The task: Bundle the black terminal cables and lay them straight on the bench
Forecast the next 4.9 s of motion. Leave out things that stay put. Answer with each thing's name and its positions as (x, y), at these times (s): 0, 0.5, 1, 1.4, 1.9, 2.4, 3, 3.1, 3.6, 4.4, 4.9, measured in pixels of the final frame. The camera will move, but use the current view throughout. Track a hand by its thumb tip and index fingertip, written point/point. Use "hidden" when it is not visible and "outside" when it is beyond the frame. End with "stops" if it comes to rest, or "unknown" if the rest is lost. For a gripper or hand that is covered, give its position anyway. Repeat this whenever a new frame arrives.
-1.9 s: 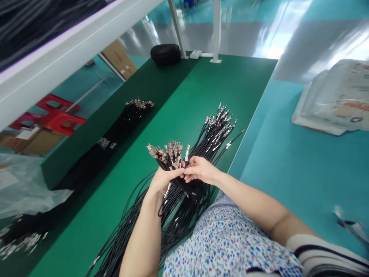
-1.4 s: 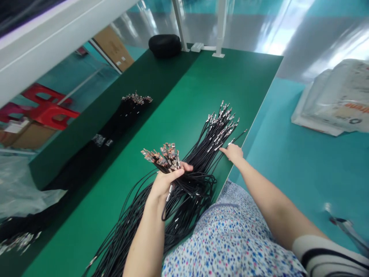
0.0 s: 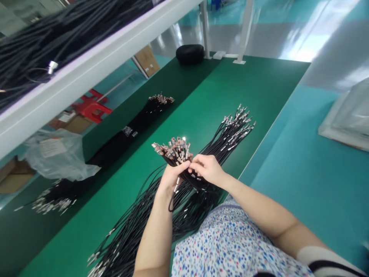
thick bundle of black terminal cables: (187, 175) (188, 173) (161, 184) (178, 182) (183, 182) (189, 179) (183, 172) (183, 172) (185, 171) (185, 179) (190, 182)
left hand: (190, 162)/(191, 156) (185, 164)/(184, 164) (146, 169)/(145, 172) (169, 168)/(169, 169) (176, 166)/(175, 169) (187, 164)/(187, 156) (175, 159)/(177, 160) (175, 159)/(177, 159) (177, 159)/(178, 158) (175, 163)/(174, 165) (186, 168)/(183, 159)
right hand: (189, 165)/(192, 170) (221, 152)/(224, 156) (223, 155)/(225, 157) (218, 148)/(222, 150) (213, 152)/(216, 156) (189, 166)/(198, 169) (196, 163)/(200, 168) (196, 165)/(199, 169) (195, 168)/(199, 171) (226, 145)/(227, 146) (181, 164)/(183, 166)

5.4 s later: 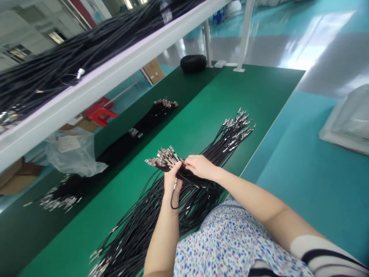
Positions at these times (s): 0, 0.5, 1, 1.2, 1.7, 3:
thick bundle of black terminal cables: (190, 177) (185, 173) (181, 178) (180, 179) (166, 202) (117, 233)
left hand: (181, 162)/(179, 159) (177, 162)/(176, 160) (170, 168)/(171, 166) (173, 167)/(174, 165) (155, 189)/(152, 182) (52, 231)/(50, 228)
right hand: (186, 166)/(187, 169) (218, 153)/(220, 159) (217, 154)/(219, 158) (207, 152)/(211, 159) (152, 196)/(164, 193) (197, 167)/(192, 160)

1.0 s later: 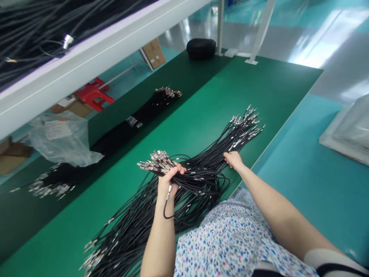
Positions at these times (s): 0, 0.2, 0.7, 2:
thick bundle of black terminal cables: (188, 180) (188, 182) (172, 210) (120, 268)
left hand: (176, 168)/(176, 166) (180, 168)/(180, 165) (160, 194)/(157, 186) (22, 276)/(19, 271)
right hand: (223, 153)/(225, 158) (215, 151)/(218, 159) (158, 202)/(170, 198) (202, 166)/(196, 157)

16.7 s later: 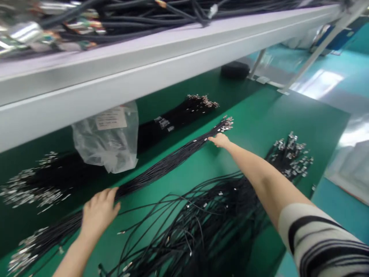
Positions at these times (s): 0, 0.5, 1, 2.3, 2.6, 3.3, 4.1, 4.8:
thick bundle of black terminal cables: (159, 169) (146, 171) stops
small bunch of black terminal cables: hidden hidden hidden hidden hidden (327, 172) (358, 174) (349, 183)
left hand: (118, 201)/(119, 188) (285, 230)/(277, 213) (283, 222)/(278, 223) unknown
right hand: (208, 139)/(212, 141) (320, 245)/(317, 251) (312, 201)/(319, 204) (316, 175)/(320, 177) (307, 164)/(310, 165) (342, 174)/(343, 173) (363, 172)/(344, 162) (291, 180)/(296, 187)

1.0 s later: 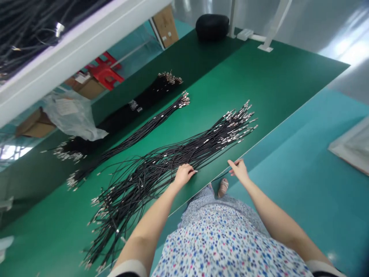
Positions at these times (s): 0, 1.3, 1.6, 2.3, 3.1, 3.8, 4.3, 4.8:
small bunch of black terminal cables: hidden hidden hidden (231, 135) (224, 134) (202, 139) (183, 144) (212, 144)
right hand: (230, 160)/(236, 162) (243, 140)/(244, 141) (244, 131)/(247, 132) (242, 136)/(243, 135) (224, 131)/(228, 125) (217, 145)/(219, 150) (219, 148)/(222, 153) (218, 154)/(220, 156)

